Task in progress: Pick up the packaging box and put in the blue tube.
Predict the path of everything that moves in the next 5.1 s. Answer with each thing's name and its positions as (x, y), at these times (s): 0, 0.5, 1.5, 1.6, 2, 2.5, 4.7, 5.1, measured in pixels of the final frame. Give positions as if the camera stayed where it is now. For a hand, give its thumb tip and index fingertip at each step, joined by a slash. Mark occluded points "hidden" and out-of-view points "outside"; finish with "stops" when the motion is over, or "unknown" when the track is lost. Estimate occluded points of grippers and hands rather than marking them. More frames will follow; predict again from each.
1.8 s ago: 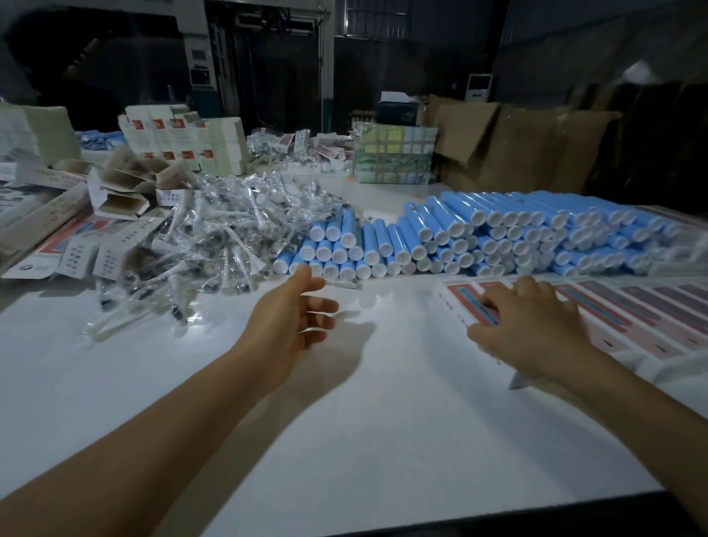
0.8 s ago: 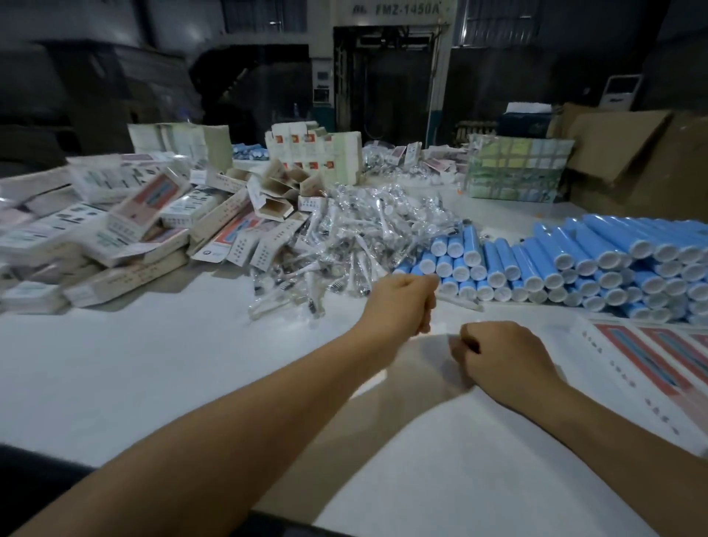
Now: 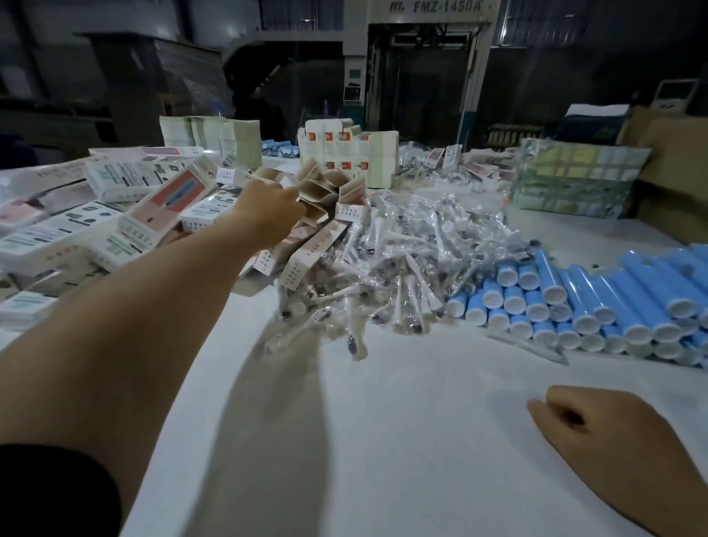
white and pink toothbrush box: (313, 195) (384, 257) (530, 407) (529, 404) (500, 411) (495, 403) (496, 412) (519, 391)
blue tube with white end: (548, 276) (548, 276) (548, 276) (548, 276) (548, 276) (558, 291) hidden hidden
plastic-wrapped toothbrush head: hidden hidden hidden hidden hidden hidden (589, 281) (657, 356)
left hand: (287, 209)/(292, 211) (454, 319)/(441, 324) (615, 475)/(580, 343) (575, 460)/(554, 351) (564, 433)/(535, 369) (541, 421)/(528, 361) (558, 429)/(526, 360) (590, 416)/(531, 320)
right hand: (527, 402)/(583, 436) (536, 376)/(545, 426) (612, 411)/(581, 401) (601, 404)/(573, 397) (584, 250)/(581, 261) (532, 271)/(549, 273) (603, 249)/(627, 226) (707, 347)/outside

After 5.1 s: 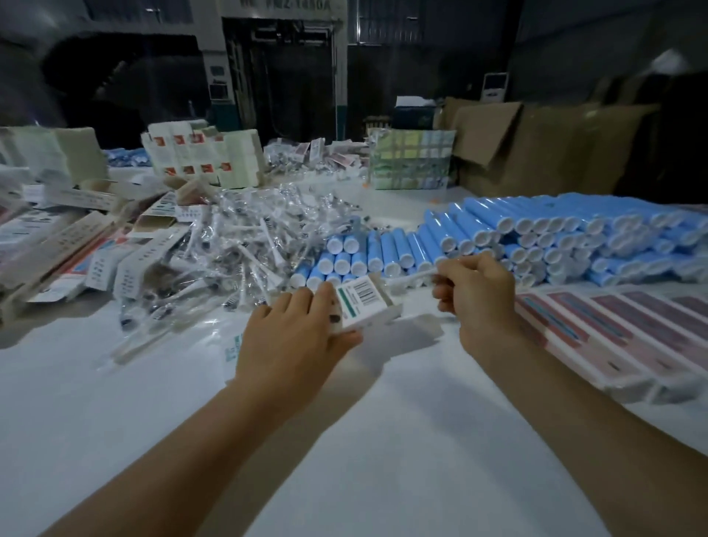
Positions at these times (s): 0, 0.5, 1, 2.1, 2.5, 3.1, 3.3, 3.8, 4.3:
white and pink toothbrush box: (312, 327) (315, 323) (301, 320) (309, 337) (315, 327) (316, 336) stops
left hand: (360, 329)/(330, 274) (366, 332)/(335, 275) (346, 321)/(316, 271) (350, 360)/(321, 310) (364, 329)/(329, 272) (380, 334)/(333, 302) (376, 338)/(331, 308) (353, 357)/(322, 310) (354, 359)/(322, 307)
right hand: (439, 265)/(447, 266) (391, 266)/(373, 276) (395, 285)/(381, 306) (374, 307)/(365, 303) (391, 273)/(366, 287) (380, 294)/(384, 263) (375, 292)/(373, 273) (382, 298)/(368, 284) (384, 302)/(370, 285)

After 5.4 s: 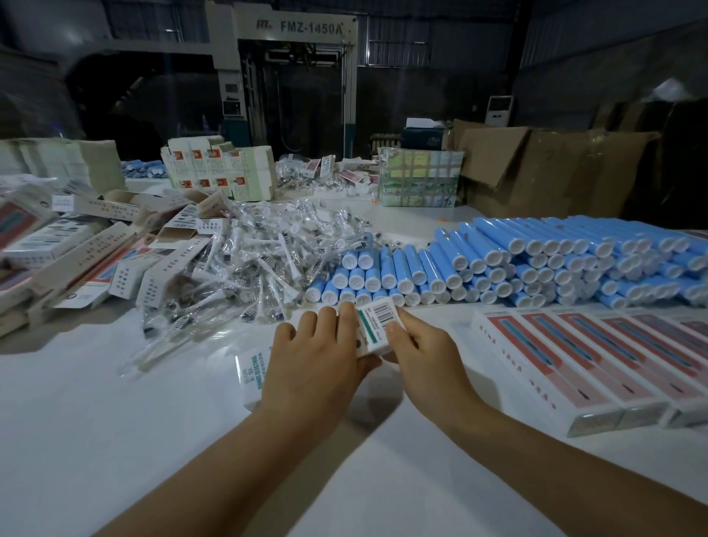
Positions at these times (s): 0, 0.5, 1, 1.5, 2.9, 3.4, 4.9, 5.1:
white and pink toothbrush box: (321, 350) (325, 349) (323, 317) (355, 347) (524, 352) stops
white and pink toothbrush box: (16, 219) (16, 219) (16, 219) (16, 219) (16, 219) (16, 219) (321, 248) (349, 310)
left hand: (372, 359)/(333, 318) (382, 354)/(350, 291) (285, 264)/(336, 280) (324, 289)/(363, 311) (350, 326)/(334, 350) (260, 269)/(252, 288) (258, 257)/(291, 267) (290, 309)/(321, 328)
right hand: (388, 318)/(384, 298) (384, 317)/(383, 289) (376, 307)/(374, 272) (341, 328)/(355, 284) (343, 346)/(359, 364) (347, 350)/(372, 366) (405, 285)/(387, 300) (465, 262)/(414, 276)

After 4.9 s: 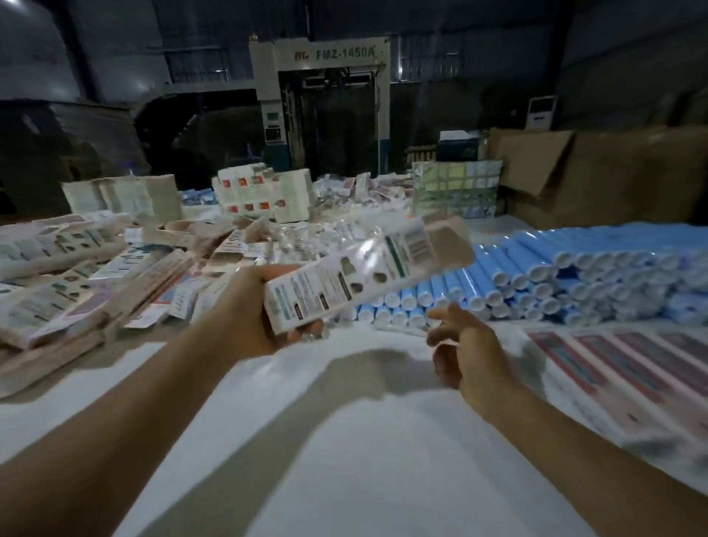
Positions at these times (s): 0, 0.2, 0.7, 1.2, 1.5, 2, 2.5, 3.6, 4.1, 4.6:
white and pink toothbrush box: (360, 271) (389, 331) (372, 347) (348, 368) (362, 380) (367, 382) (358, 373) (363, 377) (359, 380) (356, 383)
blue tube with white end: (404, 272) (404, 272) (404, 272) (404, 272) (404, 272) (413, 276) (492, 284) hidden hidden hidden
plastic-wrapped toothbrush head: (216, 364) (216, 364) (216, 364) (216, 364) (216, 364) (216, 364) (216, 364) (216, 364) (283, 328) (361, 287)
left hand: (300, 281)/(331, 290) (331, 329)/(361, 348) (342, 290)/(337, 293) (419, 370)/(395, 316) (415, 374)/(404, 336) (431, 386)/(416, 343) (422, 367)/(401, 329) (426, 376)/(401, 332) unknown
right hand: (445, 305)/(427, 320) (508, 281)/(453, 297) (438, 333)/(425, 334) (439, 290)/(434, 302) (418, 256)/(421, 262) (400, 260)/(408, 267) (488, 268)/(523, 232) (407, 276)/(399, 308) (209, 377)/(198, 374) (357, 259)/(346, 243)

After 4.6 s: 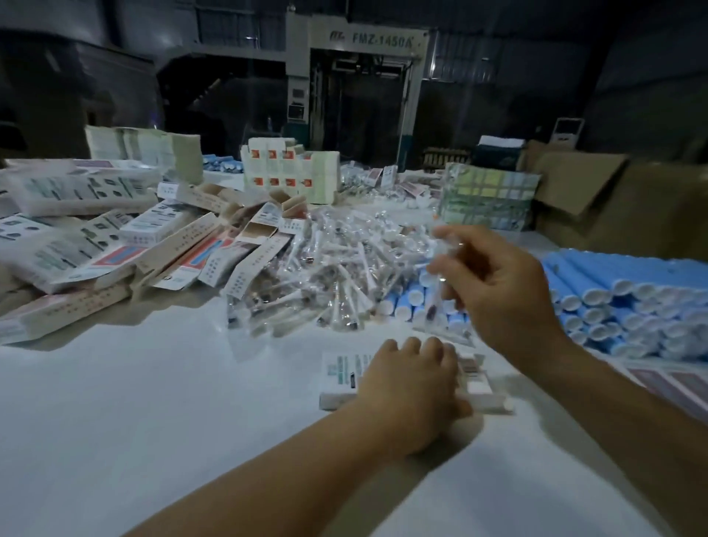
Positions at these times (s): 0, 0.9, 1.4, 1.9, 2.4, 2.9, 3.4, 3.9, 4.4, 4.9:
white and pink toothbrush box: (403, 382) (440, 378) (419, 361) (415, 364) (427, 375) (426, 378) (430, 369) (441, 376) stops
left hand: (467, 391)/(444, 342) (491, 383)/(463, 313) (470, 357)/(433, 301) (471, 365)/(440, 311) (474, 396)/(448, 330) (461, 403)/(436, 343) (480, 375)/(442, 319) (496, 383)/(451, 335) (486, 384)/(447, 335) (498, 378)/(448, 326)
right hand: (437, 252)/(428, 233) (512, 322)/(492, 350) (513, 334)/(499, 344) (498, 345)/(489, 321) (487, 343)/(488, 322) (489, 348)/(480, 370) (528, 317)/(522, 312) (482, 347)/(474, 337) (500, 335)/(464, 339) (497, 346)/(472, 333)

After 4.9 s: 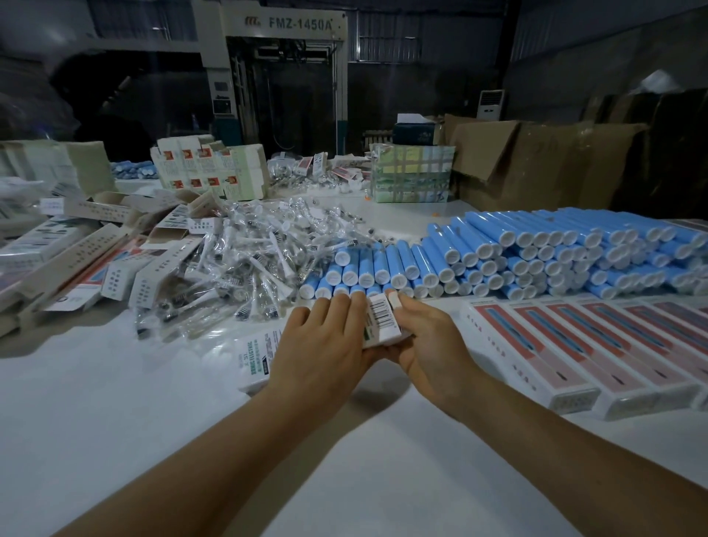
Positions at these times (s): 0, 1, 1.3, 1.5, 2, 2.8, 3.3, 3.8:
white and pink toothbrush box: (321, 341) (310, 349) (354, 280) (353, 332) (383, 338) (489, 342) hidden hidden
white and pink toothbrush box: (69, 261) (69, 261) (69, 261) (69, 261) (69, 261) (69, 261) (69, 261) (87, 247)
left hand: (385, 336)/(345, 298) (378, 334)/(341, 303) (377, 272)/(361, 266) (322, 256)/(364, 269) (284, 270)/(311, 281) (340, 313)/(330, 343) (242, 221)/(229, 250) (68, 273)/(46, 260)
right hand: (390, 309)/(366, 301) (377, 315)/(365, 333) (383, 281)/(375, 255) (352, 302)/(354, 259) (357, 314)/(364, 264) (348, 316)/(368, 344) (334, 342)/(358, 361) (325, 339)/(354, 353)

